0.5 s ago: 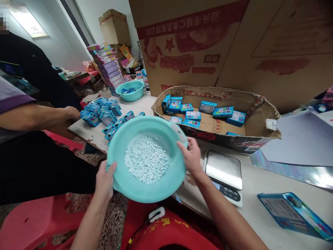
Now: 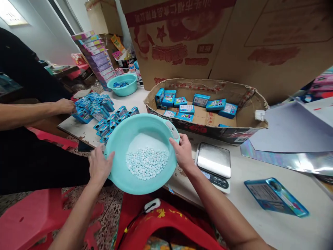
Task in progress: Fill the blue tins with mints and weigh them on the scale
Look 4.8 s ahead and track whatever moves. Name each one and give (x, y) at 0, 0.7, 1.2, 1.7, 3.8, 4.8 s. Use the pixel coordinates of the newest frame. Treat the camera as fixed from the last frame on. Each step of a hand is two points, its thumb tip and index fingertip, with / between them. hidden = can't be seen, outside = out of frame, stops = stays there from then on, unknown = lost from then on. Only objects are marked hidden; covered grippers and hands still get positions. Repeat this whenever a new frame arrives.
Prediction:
teal plastic basin of mints: (143, 153) (141, 146) stops
blue mint tin: (185, 117) (185, 117) (185, 117) (185, 117) (150, 158) (149, 144)
handful of white mints: hidden hidden (152, 151) (142, 148) (133, 149) (135, 141)
left hand: (117, 150)/(110, 145) (174, 161)/(169, 161) (160, 144)/(157, 143) (143, 137)/(144, 140) (131, 137)/(129, 140) (135, 126)/(133, 128)
right hand: (173, 138)/(177, 137) (177, 137)/(181, 136) (202, 110)/(202, 104) (187, 101)/(189, 103) (141, 167)/(147, 151) (142, 151)/(148, 143)

